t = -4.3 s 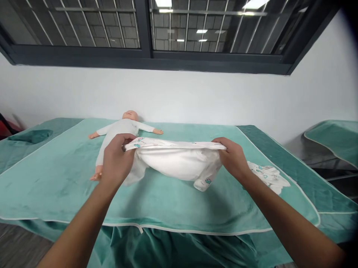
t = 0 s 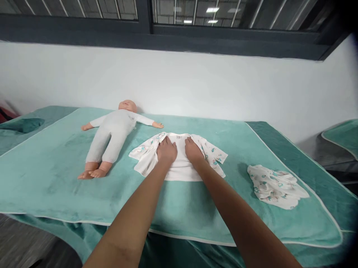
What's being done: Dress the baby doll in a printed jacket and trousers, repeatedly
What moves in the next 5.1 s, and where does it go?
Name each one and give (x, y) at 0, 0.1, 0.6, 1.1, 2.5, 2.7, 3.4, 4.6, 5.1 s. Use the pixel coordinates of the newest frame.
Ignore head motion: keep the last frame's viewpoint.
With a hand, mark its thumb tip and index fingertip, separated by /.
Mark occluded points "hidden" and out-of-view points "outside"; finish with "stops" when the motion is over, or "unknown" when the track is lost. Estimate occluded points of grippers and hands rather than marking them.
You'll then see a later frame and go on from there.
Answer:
left hand: (174, 142)/(167, 136) (174, 144)/(167, 138) (176, 162)/(172, 152) (156, 181)/(163, 175) (156, 178)/(158, 178) (156, 178)/(158, 178) (156, 179)/(157, 178) (155, 178)/(158, 177) (148, 177)/(151, 173)
right hand: (186, 145)/(183, 139) (187, 145)/(183, 141) (184, 164)/(185, 154) (199, 184)/(195, 180) (234, 145)/(237, 141) (220, 150)/(220, 143) (230, 147)/(232, 144) (221, 146)/(220, 140) (204, 147)/(203, 140)

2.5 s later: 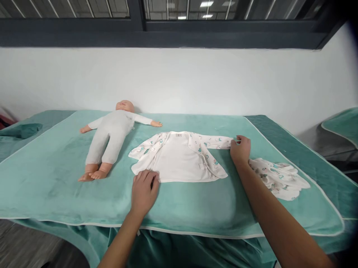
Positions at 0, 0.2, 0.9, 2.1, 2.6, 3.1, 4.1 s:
white printed baby jacket: (179, 157) (179, 157) (179, 158) (180, 156) (178, 157) (172, 159) (175, 157)
left hand: (157, 177)/(159, 176) (157, 177)/(159, 176) (156, 178)/(158, 176) (156, 177)/(158, 175) (148, 176)/(151, 171) (138, 152)/(137, 152) (134, 160)/(137, 156)
right hand: (234, 140)/(236, 136) (219, 145)/(219, 139) (229, 142)/(232, 139) (221, 142)/(219, 136) (203, 143)/(202, 136) (161, 150)/(166, 140) (153, 170)/(150, 159)

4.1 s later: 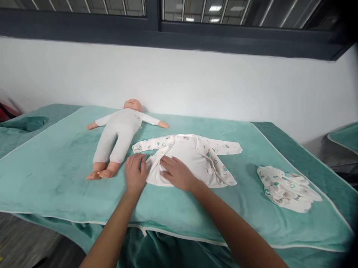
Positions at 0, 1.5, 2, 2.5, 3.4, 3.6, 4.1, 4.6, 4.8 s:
white printed baby jacket: (186, 160) (171, 162) (171, 162) (171, 162) (176, 163) (174, 163) (175, 164) (174, 161) (174, 158)
baby doll: (120, 129) (126, 131) (183, 154) (191, 160) (205, 164) (205, 165) (201, 164) (201, 162) (199, 161)
left hand: (143, 160)/(146, 156) (115, 123)/(119, 123) (176, 153)/(168, 141) unknown
right hand: (162, 171)/(159, 160) (129, 108)/(132, 109) (185, 120)/(188, 119) (180, 133)/(178, 127) (175, 139)/(175, 136) (173, 141)/(175, 138) (175, 140)/(174, 140) (218, 145)/(217, 143) (218, 145)/(216, 141)

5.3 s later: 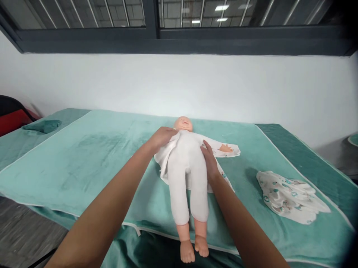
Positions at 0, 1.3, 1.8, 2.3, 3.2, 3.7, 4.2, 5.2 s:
white printed baby jacket: (166, 156) (165, 153) (165, 153) (170, 150) (202, 168) (203, 167) (203, 166) (177, 154)
baby doll: (186, 162) (176, 161) (177, 162) (179, 160) (177, 164) (167, 166) (166, 165) (170, 169)
left hand: (179, 130)/(174, 137) (157, 181)/(160, 179) (160, 179)/(161, 174) (170, 159)/(171, 150) (206, 149)/(208, 145) (194, 140)/(200, 139) (194, 140)/(196, 135) (172, 132)/(177, 131)
right hand: (201, 147)/(202, 140) (191, 154)/(192, 147) (191, 156)/(190, 147) (193, 156)/(193, 152) (219, 155)/(219, 157) unknown

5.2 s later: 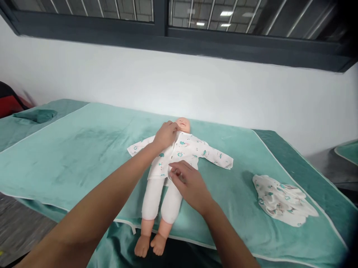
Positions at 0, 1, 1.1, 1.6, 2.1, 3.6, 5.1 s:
white printed baby jacket: (179, 153) (177, 158) (176, 158) (177, 158) (176, 159) (175, 157) (184, 135)
baby doll: (171, 167) (171, 171) (171, 171) (172, 173) (172, 172) (171, 170) (182, 147)
left hand: (175, 131)/(179, 131) (141, 146)/(136, 141) (139, 145)/(134, 142) (125, 142)/(126, 141) (126, 144)/(126, 141) (125, 144)/(127, 141) (171, 135)/(172, 131)
right hand: (173, 173)/(168, 167) (206, 169)/(206, 166) (210, 161)/(210, 160) (209, 154)/(213, 154) (199, 155)/(198, 158) (193, 153)/(193, 154) (201, 135)/(198, 133)

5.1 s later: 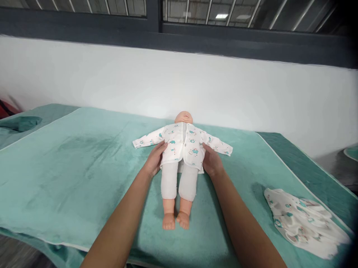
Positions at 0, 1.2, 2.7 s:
white printed baby trousers: (305, 222) (305, 222) (281, 213)
left hand: (168, 144)/(170, 139) (148, 143)/(144, 139) (162, 174)/(162, 168)
right hand: (203, 143)/(199, 141) (242, 141)/(242, 139) (276, 207)/(276, 204)

